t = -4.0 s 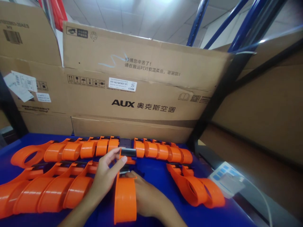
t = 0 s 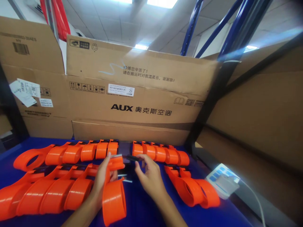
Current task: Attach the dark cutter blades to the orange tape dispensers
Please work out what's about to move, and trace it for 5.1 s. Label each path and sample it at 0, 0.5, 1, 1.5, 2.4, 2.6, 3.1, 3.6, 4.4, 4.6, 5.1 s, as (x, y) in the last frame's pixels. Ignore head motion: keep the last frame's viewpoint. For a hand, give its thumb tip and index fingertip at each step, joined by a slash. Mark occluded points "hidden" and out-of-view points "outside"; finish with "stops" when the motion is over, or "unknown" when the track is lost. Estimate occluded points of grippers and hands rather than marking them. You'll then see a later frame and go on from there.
orange tape dispenser: (113, 194) (116, 197) (119, 198) (120, 199) (111, 193) (112, 194) (126, 174) (155, 178) (164, 183) stops
thin metal blade: (116, 156) (119, 156) (124, 160) (126, 162) (132, 161) hidden hidden hidden hidden hidden hidden
left hand: (112, 152)/(118, 170) (115, 155)/(117, 171) (121, 157)/(122, 167) (125, 160)/(125, 166) (113, 152)/(118, 164) (114, 153)/(118, 165) (109, 153)/(110, 152) (113, 154)/(119, 155) (121, 158)/(123, 160) stops
right hand: (137, 163)/(135, 158) (127, 167)/(124, 164) (132, 160)/(130, 160) (130, 163)/(128, 163) (136, 160)/(135, 162) (124, 176)/(122, 176) (132, 183)/(128, 160) (156, 169)/(156, 168) (144, 159)/(143, 147) (140, 155)/(135, 140) (143, 156)/(137, 143)

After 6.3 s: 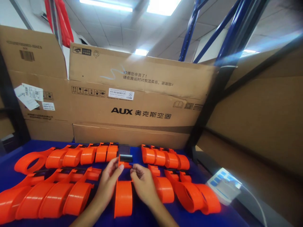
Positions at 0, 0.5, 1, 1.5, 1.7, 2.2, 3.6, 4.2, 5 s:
orange tape dispenser: (123, 192) (124, 194) (122, 197) (113, 191) (114, 192) (117, 196) (120, 198) (120, 201) (122, 204)
black roller: (126, 158) (126, 159) (125, 158) (120, 156) (121, 157) (123, 160) (123, 163) (123, 164) (125, 167)
left hand: (122, 164)/(122, 157) (123, 164)/(121, 154) (120, 164)/(121, 156) (114, 161)/(113, 160) (116, 160)/(118, 158) (120, 163)/(119, 157) (124, 164)/(123, 161) (126, 166)/(124, 163) (126, 166)/(126, 164)
right hand: (132, 170)/(129, 173) (133, 170)/(129, 176) (132, 171)/(129, 172) (131, 183)/(127, 187) (128, 186)/(126, 194) (129, 171)/(130, 159) (133, 175)/(129, 158) (133, 176)/(129, 161) (133, 173)/(129, 166)

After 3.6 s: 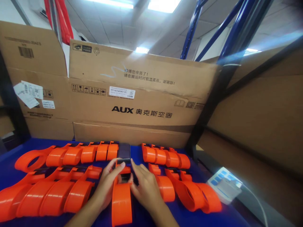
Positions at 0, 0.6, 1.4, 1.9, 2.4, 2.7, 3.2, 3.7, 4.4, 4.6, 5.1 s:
orange tape dispenser: (121, 197) (121, 199) (124, 203) (123, 203) (118, 199) (119, 200) (121, 201) (118, 199) (119, 200) (120, 200) (122, 205)
black roller: (124, 161) (124, 163) (126, 165) (125, 165) (121, 162) (122, 162) (124, 164) (131, 163) hidden hidden hidden
thin metal blade: hidden hidden hidden hidden hidden hidden hidden (120, 158) (121, 160) (122, 160) (127, 166)
left hand: (125, 163)/(123, 160) (127, 165)/(125, 162) (127, 165)/(127, 162) (125, 164)/(124, 164) (122, 161)/(121, 163) (123, 162)/(122, 163) (124, 163)/(124, 163) (121, 161)/(120, 162) (122, 161)/(121, 162) (122, 162)/(121, 163) (129, 168)/(126, 167)
right hand: (134, 173)/(130, 157) (134, 174)/(129, 159) (134, 172)/(129, 165) (133, 170)/(128, 166) (138, 164)/(134, 162) (139, 170)/(133, 165) (135, 166)/(131, 161) (135, 165)/(132, 158) (128, 177)/(126, 177) (129, 176)/(126, 176) (130, 166)/(130, 167)

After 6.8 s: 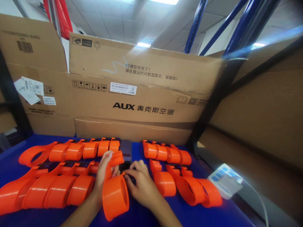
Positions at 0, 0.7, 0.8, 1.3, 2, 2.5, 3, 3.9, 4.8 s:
orange tape dispenser: (115, 190) (133, 156) (137, 151) stops
orange tape dispenser: (187, 187) (187, 187) (187, 187) (187, 187) (184, 186) (182, 182) (182, 159) (123, 180) (128, 178)
left hand: (114, 153)/(112, 160) (109, 151)/(107, 145) (112, 152)/(111, 147) (124, 158)/(124, 152) (128, 162)/(129, 158) (129, 162)/(129, 163) (130, 164)/(132, 162) (121, 157)/(122, 154) (125, 155)/(123, 150)
right hand: (127, 173)/(122, 174) (140, 159)/(144, 148) (142, 153)/(147, 144) (136, 146)/(141, 142) (177, 166)/(180, 168) (185, 172)/(182, 175) (184, 150)/(175, 147) (144, 148)/(137, 147) (133, 158)/(133, 164)

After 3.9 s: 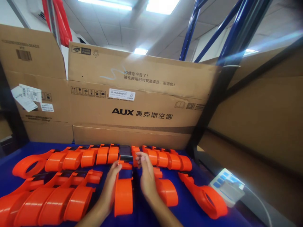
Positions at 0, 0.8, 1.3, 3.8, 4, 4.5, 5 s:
orange tape dispenser: (123, 191) (128, 188) (123, 183) (116, 192) (115, 193) (131, 195) (131, 197)
left hand: (120, 165)/(121, 162) (125, 163)/(123, 157) (121, 159)/(119, 158) (118, 157)/(119, 159) (118, 158)/(120, 159) (131, 164)/(129, 161) (132, 164)/(131, 162)
right hand: (144, 156)/(137, 154) (133, 165)/(132, 173) (131, 165)/(133, 172) (111, 214)/(107, 198) (128, 194)/(119, 181) (138, 169)/(135, 154) (137, 170)/(132, 157)

